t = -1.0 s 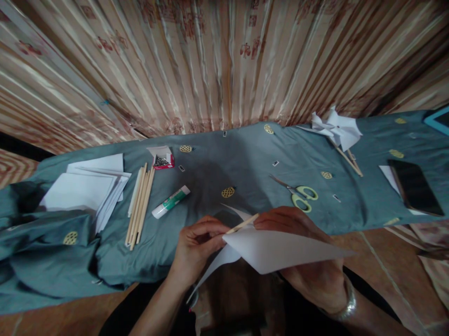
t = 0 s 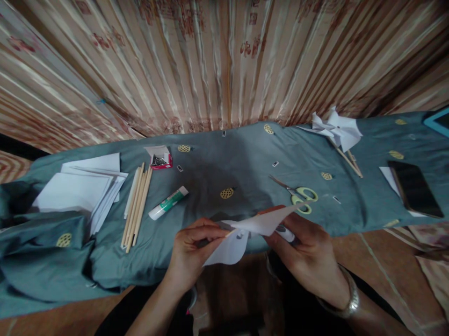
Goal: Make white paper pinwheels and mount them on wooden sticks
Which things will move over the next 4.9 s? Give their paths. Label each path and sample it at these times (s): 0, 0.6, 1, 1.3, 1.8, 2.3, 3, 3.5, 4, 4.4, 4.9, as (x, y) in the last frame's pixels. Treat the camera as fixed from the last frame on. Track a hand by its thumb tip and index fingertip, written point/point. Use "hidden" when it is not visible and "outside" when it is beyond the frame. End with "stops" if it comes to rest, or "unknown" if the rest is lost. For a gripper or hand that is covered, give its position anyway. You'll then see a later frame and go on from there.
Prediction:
white paper pinwheel: (246, 233) (249, 220) (252, 216) (251, 215) (247, 222) (241, 223) (227, 240) stops
wooden stick: (227, 235) (228, 235) (233, 231) hidden hidden hidden (210, 324) (217, 316) (216, 318) (218, 316) (219, 310)
left hand: (231, 237)/(230, 238) (231, 233)/(233, 232) (233, 234)/(237, 228) (237, 242)/(239, 237) (232, 245)/(234, 239) (229, 248)/(232, 242) (225, 285)/(226, 267) (224, 286)/(225, 272) (224, 290)/(224, 274) (223, 292)/(224, 274) (222, 305)/(234, 291)
right hand: (265, 228)/(259, 230) (256, 216)/(256, 217) (258, 213)/(257, 213) (255, 214)/(254, 215) (249, 220)/(249, 214) (243, 222)/(243, 220) (230, 237)/(238, 235) (228, 242)/(235, 238) stops

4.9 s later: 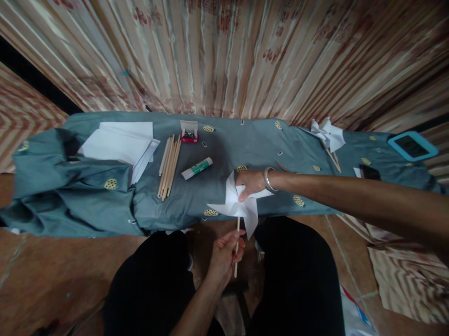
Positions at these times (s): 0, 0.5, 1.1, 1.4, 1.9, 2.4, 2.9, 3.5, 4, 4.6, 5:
white paper pinwheel: (239, 201) (239, 201) (238, 201) (238, 202) (240, 196) (240, 195) (240, 195) (240, 195) (240, 195) (249, 188) (259, 176)
wooden stick: (237, 240) (240, 238) (241, 240) (237, 240) (238, 232) (237, 230) (240, 228) (244, 225) (244, 228) (242, 226) (243, 198)
left hand: (243, 232)/(246, 232) (243, 231)/(247, 234) (242, 230)/(249, 234) (241, 231)/(246, 233) (241, 222)/(246, 225) (241, 224)/(246, 228) (243, 223)/(248, 228) (247, 223)/(252, 227) (247, 224)/(252, 229) (249, 222)/(247, 240) (247, 199)/(240, 214)
right hand: (240, 203)/(245, 198) (239, 201)/(245, 197) (240, 202)/(243, 200) (238, 202)/(243, 197) (241, 196)/(242, 188) (241, 195)/(244, 190) (240, 196)/(245, 192) (240, 195)/(242, 192) (240, 194)/(242, 191) (251, 188)/(252, 187) (262, 174)/(262, 178)

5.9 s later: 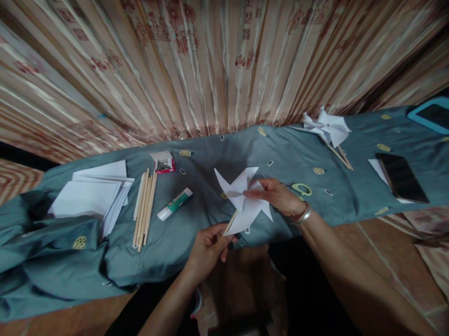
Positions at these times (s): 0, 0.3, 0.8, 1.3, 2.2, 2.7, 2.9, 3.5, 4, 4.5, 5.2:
white paper pinwheel: (243, 196) (242, 195) (240, 194) (238, 191) (228, 182) (221, 177) (217, 173) (208, 166) (212, 166) (212, 165) (224, 169)
wooden stick: (226, 231) (224, 233) (225, 231) (226, 230) (219, 226) (218, 222) (218, 219) (217, 209) (220, 208) (221, 207) (227, 211)
left hand: (237, 235)/(237, 235) (232, 224)/(231, 240) (231, 231)/(228, 246) (232, 222)/(230, 236) (223, 218)/(229, 221) (224, 217)/(227, 215) (223, 215)/(225, 212) (220, 208)/(223, 205) (225, 211)/(225, 204) (226, 214)/(224, 207) (233, 217)/(229, 212)
right hand: (244, 195)/(250, 198) (243, 194)/(248, 197) (240, 193)/(245, 195) (241, 190)/(243, 195) (249, 183)/(248, 193) (246, 188)/(245, 194) (242, 191)/(242, 197) (216, 237)/(226, 242) (217, 236)/(230, 242) (244, 202)/(247, 210) (250, 180)/(254, 186)

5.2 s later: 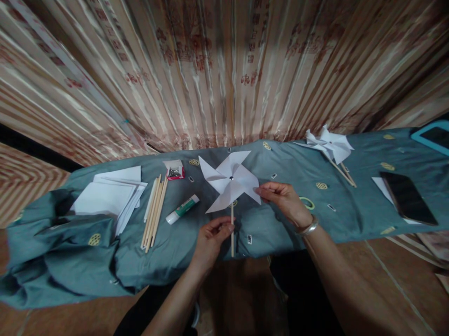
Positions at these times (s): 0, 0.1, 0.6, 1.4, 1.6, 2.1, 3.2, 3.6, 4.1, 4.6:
right hand: (255, 190)/(258, 196) (252, 193)/(256, 197) (244, 204)/(247, 209) (250, 202)/(253, 209) (270, 182)/(271, 183) (261, 184)/(262, 185) (239, 208)/(239, 212) (232, 211)/(232, 216) (266, 186)/(268, 192) (265, 182)/(267, 182)

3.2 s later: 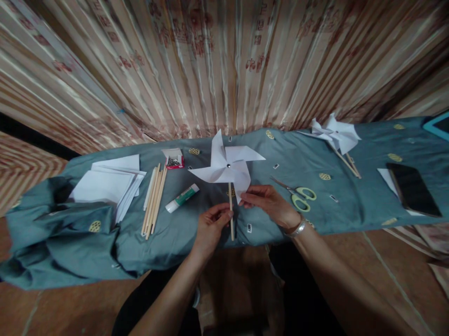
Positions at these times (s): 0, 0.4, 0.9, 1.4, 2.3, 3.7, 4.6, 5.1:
white paper pinwheel: (228, 166) (229, 166) (232, 168) (239, 170) (229, 166) (233, 166) (229, 164) (229, 161)
right hand: (239, 196)/(239, 201) (231, 199)/(232, 204) (268, 174)/(270, 181) (266, 170)/(268, 172) (251, 185)/(254, 190) (267, 171)/(268, 179) (256, 177)/(258, 184) (249, 184)/(251, 190)

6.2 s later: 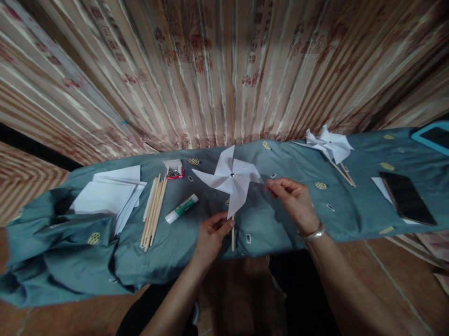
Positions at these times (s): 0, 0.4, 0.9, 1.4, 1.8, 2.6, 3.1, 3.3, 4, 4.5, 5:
white paper pinwheel: (232, 175) (240, 179) (239, 178) (249, 183) (249, 184) (246, 182) (239, 178) (238, 178) (238, 178) (242, 180) (239, 178)
wooden stick: (234, 217) (237, 224) (236, 220) (239, 227) (240, 224) (239, 221) (237, 216) (236, 216) (236, 219) (238, 223) (236, 217)
left hand: (238, 221)/(235, 216) (242, 227)/(240, 223) (240, 225)/(238, 221) (245, 231)/(242, 228) (246, 231)/(242, 228) (244, 229)/(241, 225) (240, 224)/(237, 219) stops
right hand: (265, 183)/(265, 190) (266, 179)/(265, 182) (263, 183)/(262, 187) (263, 187)/(261, 184) (258, 191)/(258, 189) (255, 193)/(253, 195) (253, 197)/(253, 204) (249, 199)/(249, 206) (248, 201)/(249, 209) (265, 180)/(265, 177) (264, 184)/(264, 186)

